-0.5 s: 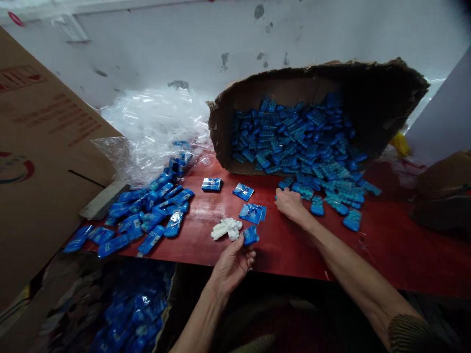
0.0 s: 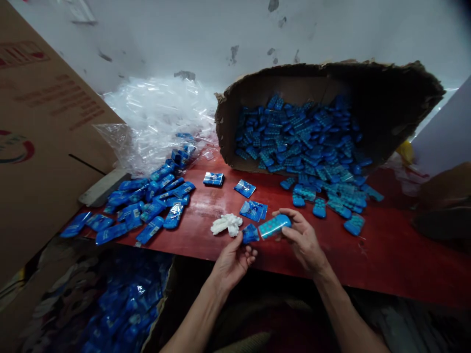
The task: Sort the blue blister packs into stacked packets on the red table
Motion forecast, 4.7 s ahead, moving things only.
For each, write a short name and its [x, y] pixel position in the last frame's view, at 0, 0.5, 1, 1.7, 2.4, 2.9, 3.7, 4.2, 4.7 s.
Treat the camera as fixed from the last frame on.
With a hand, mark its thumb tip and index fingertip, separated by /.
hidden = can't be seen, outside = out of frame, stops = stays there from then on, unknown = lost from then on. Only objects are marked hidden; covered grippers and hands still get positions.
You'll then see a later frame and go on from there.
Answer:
blue blister pack: [274, 227] [270, 231] [269, 237] [259, 242] [256, 241] [190, 218] [178, 209] stops
blue printed wrapper sleeve: hidden hidden hidden hidden hidden hidden [251, 210] [253, 221] [254, 236]
left hand: [243, 233]/[246, 241] [244, 233]/[247, 240] [242, 232]/[245, 233] [250, 236]/[257, 234] [257, 244]/[266, 232] [183, 223]/[200, 216] [249, 230]/[252, 232] [252, 225]/[254, 226] unknown
right hand: [285, 226]/[281, 211] [280, 242]/[279, 223] [278, 252]/[278, 231] [268, 253]/[265, 229] [266, 252]/[263, 221] [265, 229]/[260, 216] [257, 210]/[257, 211] [261, 228]/[259, 217] [254, 232]/[256, 237]

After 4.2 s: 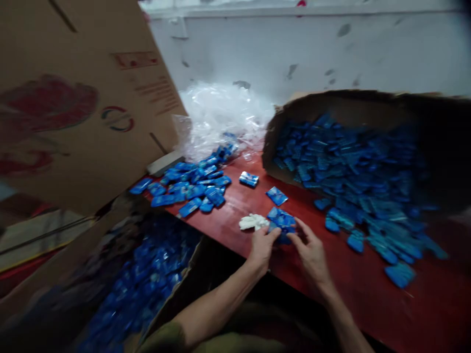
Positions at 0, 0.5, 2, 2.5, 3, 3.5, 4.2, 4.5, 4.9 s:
blue printed wrapper sleeve: [283, 226] [280, 240] [280, 238] [279, 242] [279, 242] [279, 239] [281, 243] [283, 235] [282, 238]
blue blister pack: hidden hidden [308, 238] [304, 245] [304, 248] [309, 248] [302, 253] [294, 251] [288, 258]
right hand: [291, 234]/[289, 224] [282, 236]/[281, 242] [324, 228]/[317, 219] [319, 249]/[314, 230] [320, 253]/[319, 236] [321, 258]/[328, 247] [309, 260]/[314, 252] [295, 263]/[304, 255] [295, 271]/[296, 241]

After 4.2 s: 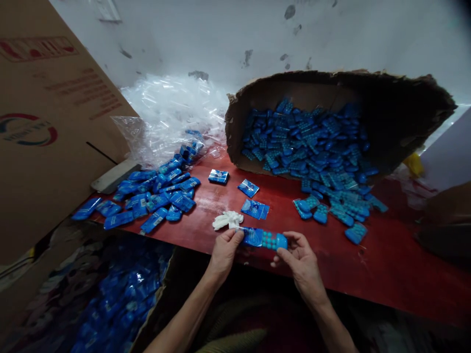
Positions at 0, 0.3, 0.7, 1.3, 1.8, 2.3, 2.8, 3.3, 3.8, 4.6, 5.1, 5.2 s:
blue blister pack: [273, 241] [267, 241] [261, 250] [262, 247] [216, 219] [160, 214] stops
blue printed wrapper sleeve: hidden hidden hidden hidden hidden [251, 208] [253, 210] [254, 212] [256, 216] [262, 229] stops
left hand: [245, 232]/[247, 237] [250, 230]/[252, 231] [255, 239]/[261, 232] [265, 251]/[276, 254] [216, 221]/[229, 220] [247, 233]/[249, 232] [252, 230]/[254, 232] [253, 219]/[253, 220] [258, 223]/[257, 223] [261, 226]/[263, 227] [259, 228]/[261, 232] [259, 230]/[259, 231]
right hand: [277, 248]/[283, 238] [266, 253]/[274, 243] [265, 262]/[265, 232] [265, 263]/[257, 234] [265, 245]/[260, 230] [257, 207]/[256, 207] [258, 207]/[257, 209] [262, 222]/[260, 213] [261, 220]/[261, 227] [266, 224]/[270, 233] [273, 219]/[276, 231] [273, 219]/[272, 229]

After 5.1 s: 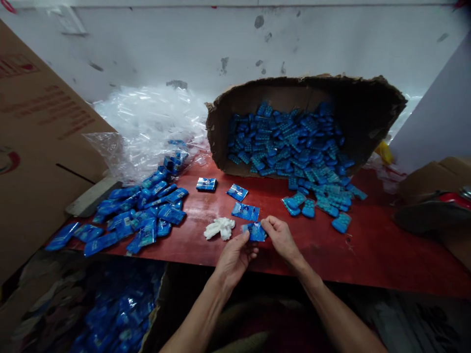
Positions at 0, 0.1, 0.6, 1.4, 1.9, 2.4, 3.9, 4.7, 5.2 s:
blue printed wrapper sleeve: [255, 232] [254, 234] [250, 237] [254, 241] [254, 242] [247, 237] [247, 238] [244, 237] [243, 236]
blue blister pack: hidden hidden hidden hidden hidden [286, 205] [270, 238] [267, 241] [266, 243]
left hand: [250, 232]/[252, 236] [250, 234]/[251, 235] [242, 231]/[243, 234] [249, 237]/[250, 241] [248, 236]/[250, 240] [238, 233]/[242, 240] [237, 236]/[238, 241] [236, 235]/[236, 239] [234, 233]/[235, 235]
right hand: [262, 221]/[266, 233] [262, 222]/[263, 231] [260, 223]/[259, 209] [257, 243]/[254, 222] [260, 242]/[252, 227] [284, 207]/[286, 200] [273, 235]/[269, 230] [272, 244]/[271, 235] [270, 247]/[270, 236]

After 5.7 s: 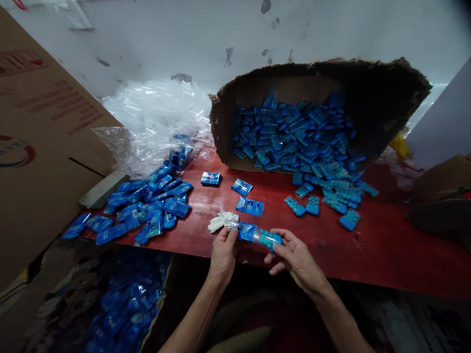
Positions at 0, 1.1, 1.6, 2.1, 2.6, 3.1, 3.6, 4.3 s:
blue blister pack: [269, 239] [269, 240] [268, 241] [267, 245] [259, 244] [260, 242] [259, 244] [257, 245]
right hand: [274, 243]/[272, 234] [272, 244]/[273, 233] [271, 245]/[272, 235] [270, 246]/[271, 236] [260, 253]/[260, 242] [259, 246]/[264, 240] [261, 260]/[256, 231] [261, 265]/[255, 227]

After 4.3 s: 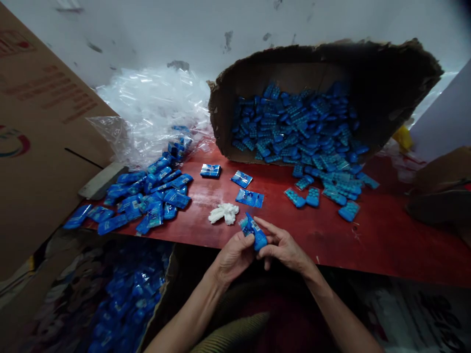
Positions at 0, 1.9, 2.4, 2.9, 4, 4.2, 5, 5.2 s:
blue blister pack: [256, 235] hidden hidden [172, 212] stops
blue blister pack: [294, 197] [294, 197] [294, 197] [294, 197] [285, 196] [285, 197] [275, 206] [281, 199]

